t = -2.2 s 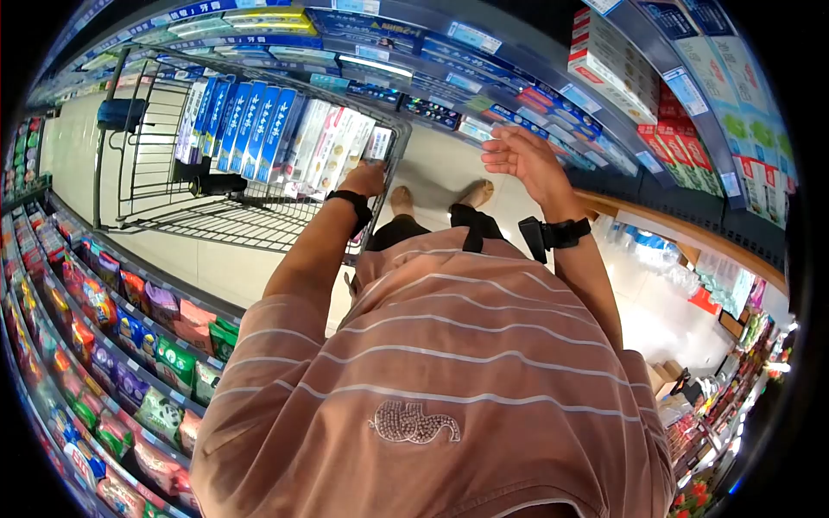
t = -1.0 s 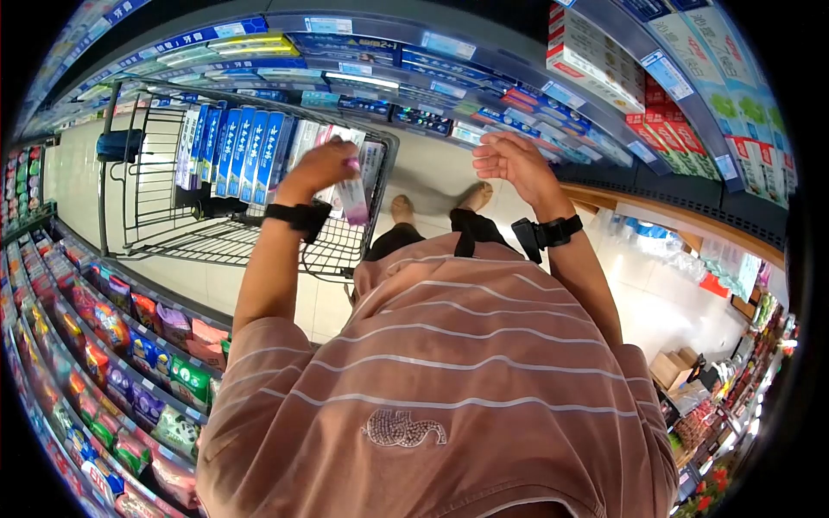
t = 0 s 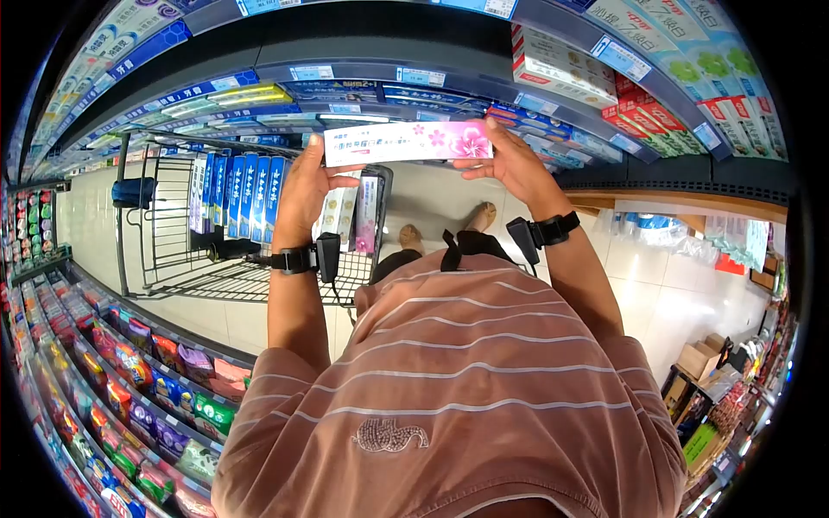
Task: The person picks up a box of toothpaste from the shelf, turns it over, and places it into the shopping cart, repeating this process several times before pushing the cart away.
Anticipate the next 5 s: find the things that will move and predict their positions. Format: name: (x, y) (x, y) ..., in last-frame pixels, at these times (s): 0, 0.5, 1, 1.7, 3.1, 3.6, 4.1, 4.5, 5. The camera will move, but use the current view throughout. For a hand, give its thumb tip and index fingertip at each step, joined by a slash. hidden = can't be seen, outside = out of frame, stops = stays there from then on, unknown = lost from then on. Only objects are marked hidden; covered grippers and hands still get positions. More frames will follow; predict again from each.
white and pink floral toothpaste box: (408, 141) (430, 140) (462, 142) (454, 137) (434, 149) (438, 150) (436, 147) (430, 150) (412, 166)
left hand: (315, 135)/(347, 138) (341, 134)/(370, 134) (441, 169)/(422, 110) (418, 157)/(403, 111) (340, 150)/(380, 149) (350, 150)/(385, 149) (361, 159)/(370, 135) (385, 193)/(357, 135) (383, 209)/(358, 173)
right hand: (494, 120)/(470, 123) (519, 124)/(485, 124) (526, 130)/(494, 136) (531, 128)/(500, 135) (519, 128)/(493, 138) (520, 129)/(496, 138) (515, 132)/(497, 118) (509, 124)/(489, 112) (470, 133)/(454, 123)

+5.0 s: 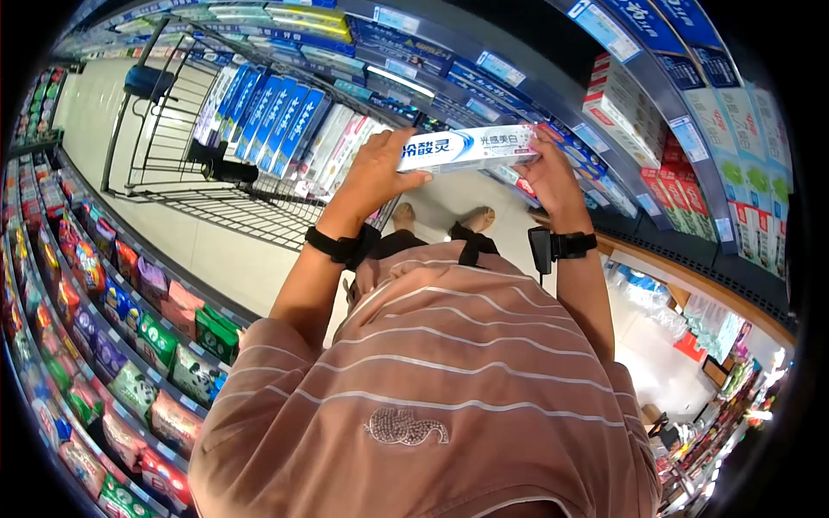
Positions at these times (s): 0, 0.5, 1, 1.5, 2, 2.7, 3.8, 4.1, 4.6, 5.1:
white and pink floral toothpaste box: (468, 148) (376, 122) (264, 105) (272, 119) stops
white toothpaste box with red logo: (324, 145) (324, 145) (324, 145) (324, 145) (324, 145) (324, 145) (325, 141) (327, 139) (330, 141) (419, 140)
left hand: (426, 179)/(412, 134) (358, 165)/(340, 144) (272, 137)/(246, 138) (309, 144)/(292, 129) (375, 225)/(364, 225) (373, 206)/(375, 212) (320, 163)/(312, 153) (325, 159)/(315, 150) (325, 159)/(309, 147) (376, 152)/(385, 141)
right hand: (534, 140)/(520, 125) (473, 104)/(460, 95) (491, 126)/(474, 126) (505, 140)/(488, 142) (508, 148)/(490, 150) (517, 161)/(501, 163) (505, 153)/(489, 157) (504, 153)/(487, 156) (502, 146)/(485, 148) (505, 109)/(485, 98)

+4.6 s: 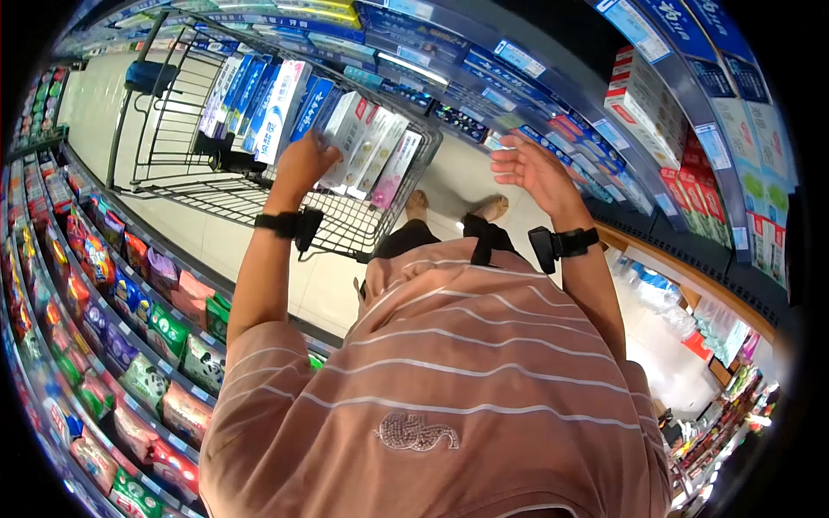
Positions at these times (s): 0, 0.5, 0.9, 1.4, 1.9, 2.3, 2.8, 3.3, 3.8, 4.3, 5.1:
white toothpaste box with red logo: (339, 133) (433, 135) (499, 146) (537, 147) (503, 135) (495, 126) (503, 124) (505, 125) (503, 141) (510, 131) (528, 153)
left hand: (335, 152)/(318, 140) (388, 149)/(398, 136) (461, 152)/(473, 144) (507, 125)/(498, 119) (459, 66)/(464, 71) (435, 74)/(439, 103) (444, 115)/(450, 81) (444, 109)/(451, 80) (445, 126)/(448, 84) (445, 129)/(451, 78) (485, 181)/(494, 149)
right hand: (521, 141)/(502, 143) (526, 105)/(504, 91) (560, 111)/(530, 100) (565, 121)/(530, 110) (545, 135)/(510, 128) (563, 132)/(534, 133) (575, 132)/(545, 127) (571, 149)/(553, 127) (570, 155)/(554, 137) (571, 166)/(565, 131) (599, 133)/(575, 115)

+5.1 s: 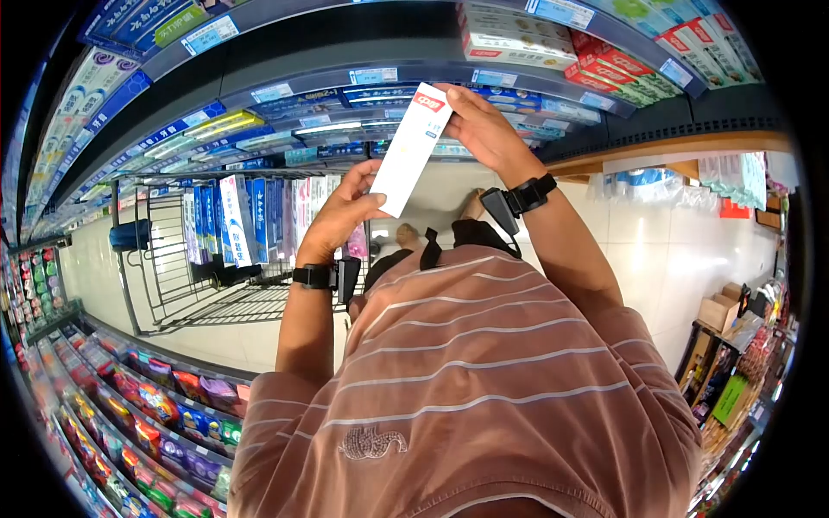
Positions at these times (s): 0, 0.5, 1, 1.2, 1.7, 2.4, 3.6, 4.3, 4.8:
white toothpaste box with red logo: (411, 149) (425, 145) (457, 131) (468, 126) (496, 102) (513, 83) (519, 52) stops
left hand: (384, 196)/(385, 165) (402, 193)/(403, 161) (424, 151)/(424, 134) (436, 135)/(436, 123) (442, 67)/(460, 85) (471, 55)/(475, 79) (486, 35)/(477, 45) (364, 119)/(362, 113) (317, 243)/(297, 239)
right hand: (453, 90)/(433, 89) (472, 86)/(446, 86) (524, 97)/(501, 90) (540, 104)/(522, 92) (569, 96)/(553, 100) (583, 87)/(561, 89) (577, 71)/(569, 69) (524, 101)/(513, 97) (442, 120)/(432, 120)

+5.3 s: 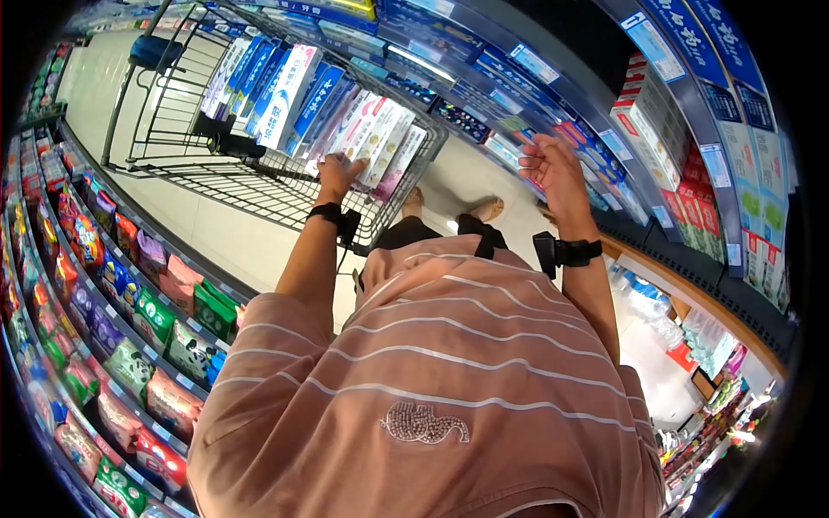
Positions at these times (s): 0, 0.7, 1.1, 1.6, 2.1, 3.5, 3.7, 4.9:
white toothpaste box with red logo: (373, 139) (357, 127) (432, 125) (472, 134) (473, 118) (482, 126) (480, 129) (486, 138)
left hand: (362, 163)/(336, 157) (336, 149)/(342, 156) (384, 141)/(400, 151) (404, 95)/(439, 130) (407, 87)/(424, 107) (458, 44)/(462, 64) (463, 48)/(456, 82) (440, 71)/(450, 67)
right hand: (546, 144)/(534, 138) (538, 141)/(525, 138) (528, 119)/(515, 104) (547, 118)/(528, 125) (538, 125)/(524, 119) (520, 156)/(486, 155) (522, 159)/(492, 155) (520, 169)/(505, 155)

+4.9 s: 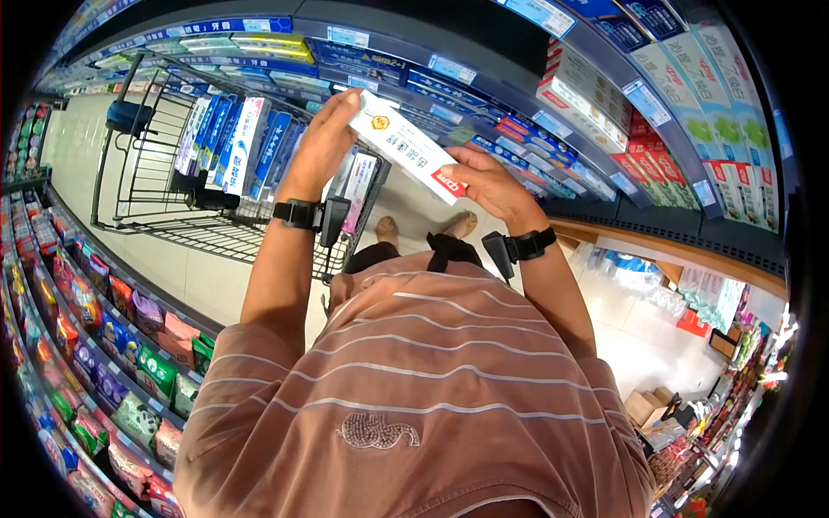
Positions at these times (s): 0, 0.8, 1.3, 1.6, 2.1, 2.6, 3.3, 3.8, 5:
white toothpaste box with red logo: (408, 146) (481, 115) (498, 130) (555, 126) (604, 103) stops
left hand: (351, 96)/(366, 91) (440, 147)/(436, 134) (443, 131)/(439, 121) (513, 117)/(509, 97) (575, 73)/(561, 53) (571, 70)/(560, 53) (566, 110)/(549, 79) (404, 79)/(396, 72) (317, 201)/(304, 194)
right hand: (444, 165)/(434, 158) (488, 123)/(478, 106) (536, 130)/(516, 119) (588, 141)/(571, 123) (624, 168)/(612, 155) (626, 160)/(612, 145) (626, 159)/(614, 145) (581, 150)/(561, 141) (457, 153)/(445, 157)

